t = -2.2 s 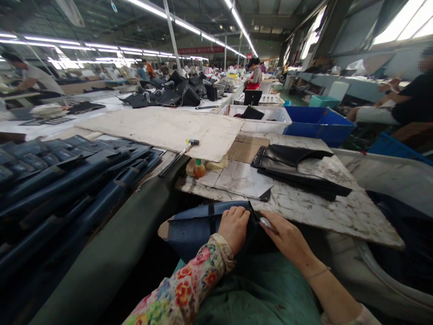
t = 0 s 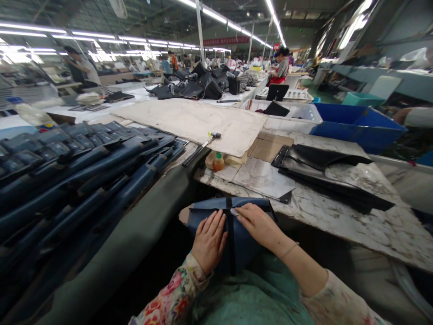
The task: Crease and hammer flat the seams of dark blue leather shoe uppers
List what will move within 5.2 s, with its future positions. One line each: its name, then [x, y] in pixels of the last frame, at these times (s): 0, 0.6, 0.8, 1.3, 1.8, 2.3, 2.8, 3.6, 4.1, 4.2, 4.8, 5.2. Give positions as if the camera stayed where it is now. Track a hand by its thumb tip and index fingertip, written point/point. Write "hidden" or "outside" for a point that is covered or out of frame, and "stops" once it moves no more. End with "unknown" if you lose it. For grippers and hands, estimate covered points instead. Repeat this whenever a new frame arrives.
small mallet with black grip: [202, 148] [202, 148] [202, 148] [202, 148] [202, 148] [202, 148] [202, 148] [202, 146] [208, 145] [208, 150] [207, 224] [204, 229]
small pale creasing tool: [235, 212] [233, 213] [232, 212] [231, 208] [233, 210] [209, 210] [192, 209] [223, 209] [236, 226] [245, 226] [248, 229] [248, 230]
left hand: [225, 232]/[227, 217] [227, 220]/[230, 214] [225, 223]/[230, 214] [229, 222]/[231, 216] [217, 223]/[220, 211] [202, 222]/[206, 211] [190, 222]/[191, 211] [200, 155]/[197, 149] [209, 157]/[206, 159] [204, 165]/[203, 170] [190, 242]/[192, 244] [186, 249]/[191, 246]
right hand: [239, 217]/[234, 212] [239, 217]/[232, 213] [237, 215]/[231, 211] [240, 213]/[231, 205] [239, 215]/[233, 209] [213, 215]/[208, 212] [197, 215]/[190, 212] [232, 217]/[221, 208] [245, 236]/[236, 223] [251, 237]/[242, 224] [255, 239]/[246, 226] [255, 239]/[246, 226]

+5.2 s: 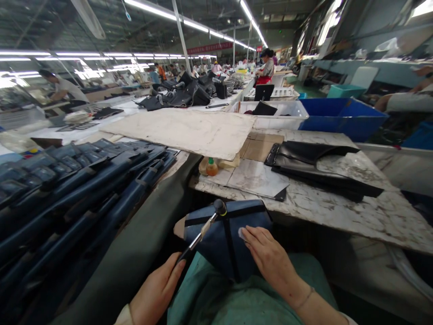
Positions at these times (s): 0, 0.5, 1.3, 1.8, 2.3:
small mallet with black grip: [200, 237] [208, 231] [236, 218] [232, 223] [187, 240]
left hand: [181, 262]/[187, 257] [191, 255]/[195, 251] [219, 233]/[216, 239] [211, 242]/[210, 246] [168, 263]/[172, 264]

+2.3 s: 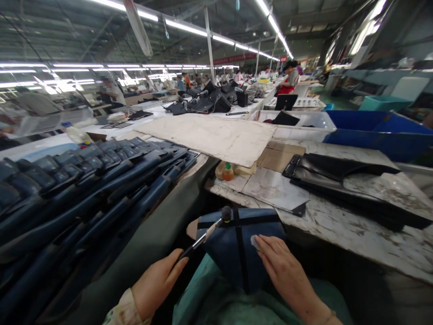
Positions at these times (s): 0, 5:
small pale creasing tool: [255, 241] [275, 151]
left hand: [185, 257]/[188, 259] [147, 217]/[149, 205]
right hand: [262, 253]/[254, 238] [254, 164]/[266, 170]

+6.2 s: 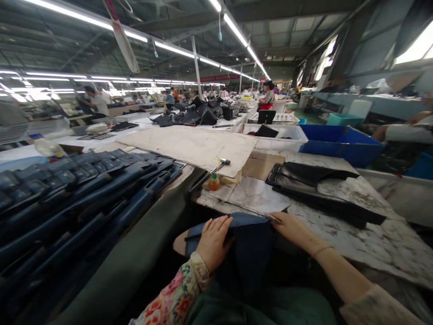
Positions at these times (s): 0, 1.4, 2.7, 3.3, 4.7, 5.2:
dark blue leather shoe upper: [235, 244] [235, 251] [221, 253] [220, 245] [222, 251] [221, 254]
small pale creasing tool: [273, 218] hidden [268, 248] [272, 241] [227, 234] [226, 237]
left hand: [230, 237]/[233, 220] [237, 234]/[234, 218] [244, 239]/[247, 233] [260, 240]/[259, 229] [219, 254]/[221, 238] [215, 261]/[219, 244]

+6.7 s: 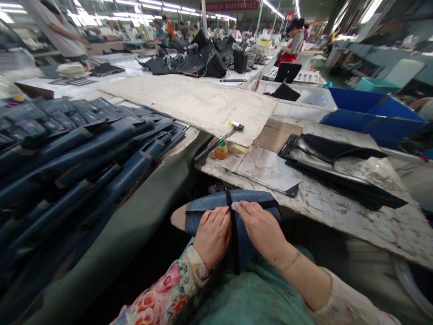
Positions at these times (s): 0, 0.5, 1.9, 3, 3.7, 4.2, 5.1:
dark blue leather shoe upper: [233, 224] [230, 227] [233, 226] [243, 228] [246, 229] [243, 224] [241, 224]
small mallet with black grip: [220, 142] [220, 142] [220, 142] [200, 209] [213, 234] [217, 235] [264, 219]
small pale creasing tool: [235, 206] [245, 210] [228, 211] [247, 230] [252, 233] stops
left hand: [229, 223]/[233, 214] [215, 224]/[221, 213] [189, 216]/[189, 217] [189, 228]/[188, 235] [195, 258]/[196, 261] [199, 257]/[201, 256] [248, 230]/[239, 235]
right hand: [246, 216]/[235, 205] [254, 216]/[243, 208] [236, 217]/[225, 211] [260, 239]/[248, 223] [263, 241]/[251, 224] [268, 243]/[254, 225] [268, 245]/[254, 227]

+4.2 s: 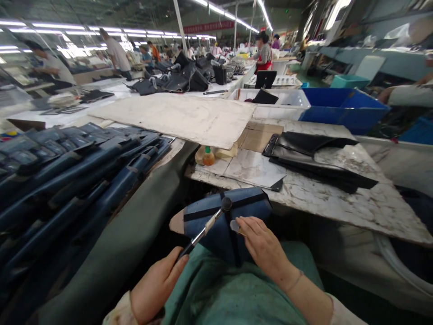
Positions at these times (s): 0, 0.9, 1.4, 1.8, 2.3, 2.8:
dark blue leather shoe upper: [227, 221] [225, 221] [221, 226] [220, 224] [219, 226] [217, 221]
small mallet with black grip: [202, 234] [244, 213] [179, 238] [155, 255] [190, 156] [192, 149]
small pale creasing tool: [236, 226] [237, 227] [231, 231] [234, 226] [256, 196] [257, 191]
left hand: [186, 256]/[191, 257] [230, 225]/[224, 232] [164, 267]/[167, 268] [134, 294]/[137, 285] [184, 175]/[183, 168] [177, 173]/[175, 168]
right hand: [250, 235]/[236, 220] [251, 237]/[237, 222] [246, 239]/[232, 223] [248, 236]/[234, 221] [259, 204]/[253, 194] [252, 195]/[247, 191]

